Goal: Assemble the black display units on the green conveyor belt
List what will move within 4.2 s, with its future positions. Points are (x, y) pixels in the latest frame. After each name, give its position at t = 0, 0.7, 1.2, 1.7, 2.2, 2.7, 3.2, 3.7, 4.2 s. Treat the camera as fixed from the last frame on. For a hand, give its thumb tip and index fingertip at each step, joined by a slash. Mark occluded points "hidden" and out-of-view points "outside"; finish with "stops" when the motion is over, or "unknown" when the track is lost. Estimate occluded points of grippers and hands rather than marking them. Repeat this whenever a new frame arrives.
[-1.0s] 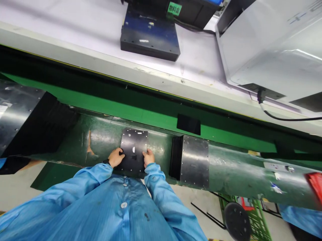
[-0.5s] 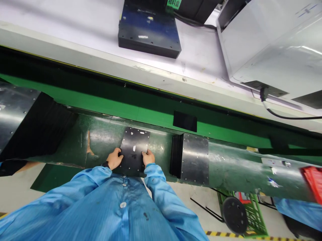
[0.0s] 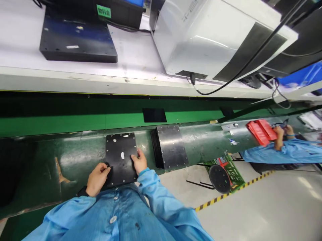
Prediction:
black hinged fixture case with small stickers: (121, 159) (173, 144) stops
black hinged fixture case with white labels: outside outside outside outside (102, 163) (95, 164) (104, 161) (101, 160) (101, 161)
left hand: (109, 167)/(107, 169) (170, 164)/(170, 161) outside outside (96, 162)/(93, 160) (92, 158)/(90, 151) (71, 163)/(66, 160) (75, 165)/(70, 165) (64, 178)/(62, 179)
right hand: (131, 155)/(135, 148) (177, 146)/(182, 138) (133, 147)/(138, 140) outside (93, 170)/(96, 161) (89, 151)/(94, 146) (128, 147)/(128, 145) (132, 137)/(136, 136) unknown

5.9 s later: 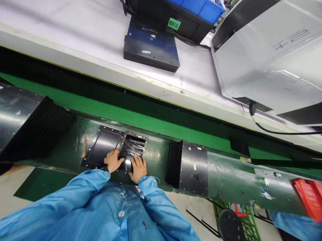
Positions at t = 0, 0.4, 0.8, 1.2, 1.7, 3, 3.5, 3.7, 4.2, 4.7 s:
black hinged fixture case with white labels: (118, 151) (118, 151) (118, 151) (118, 151) (118, 151) (118, 151) (119, 150) (129, 156) (133, 155) (144, 160)
left hand: (123, 158)/(120, 154) (118, 163)/(117, 158) (129, 134)/(124, 137) (128, 135)/(124, 137) (126, 141)/(122, 142) (108, 157)/(103, 156) (92, 148)/(90, 151) (118, 156)/(117, 156) (125, 156)/(122, 155) (135, 159)/(132, 163)
right hand: (129, 172)/(130, 158) (136, 164)/(134, 156) (144, 140)/(146, 143) (143, 140)/(146, 143) (143, 146)/(147, 147) (137, 168)/(141, 165) (135, 161)/(142, 155) (136, 155)/(136, 152) (140, 158)/(144, 156) (155, 160)/(158, 155)

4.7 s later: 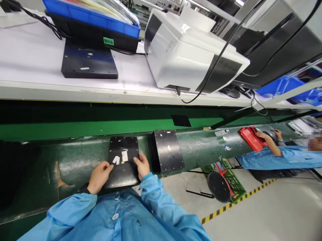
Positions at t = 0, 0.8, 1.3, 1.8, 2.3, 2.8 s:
black hinged fixture case with white labels: (123, 161) (171, 152) (166, 149) hidden hidden hidden
black hinged fixture case with white label and yellow dot: outside outside outside (7, 169) (108, 152) (121, 157)
left hand: (114, 164)/(112, 169) (163, 162)/(163, 160) (18, 165)/(7, 161) outside (52, 195)/(51, 196) (107, 166)/(105, 162)
right hand: (134, 157)/(137, 152) (171, 149)/(179, 143) (132, 160)/(136, 155) outside (89, 168)/(90, 162) (108, 174)/(110, 168)

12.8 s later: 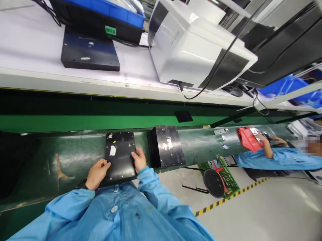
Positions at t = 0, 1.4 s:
black hinged fixture case with white label and yellow dot: (120, 157) (173, 148)
right hand: (131, 152)/(134, 148) (139, 148)/(141, 145)

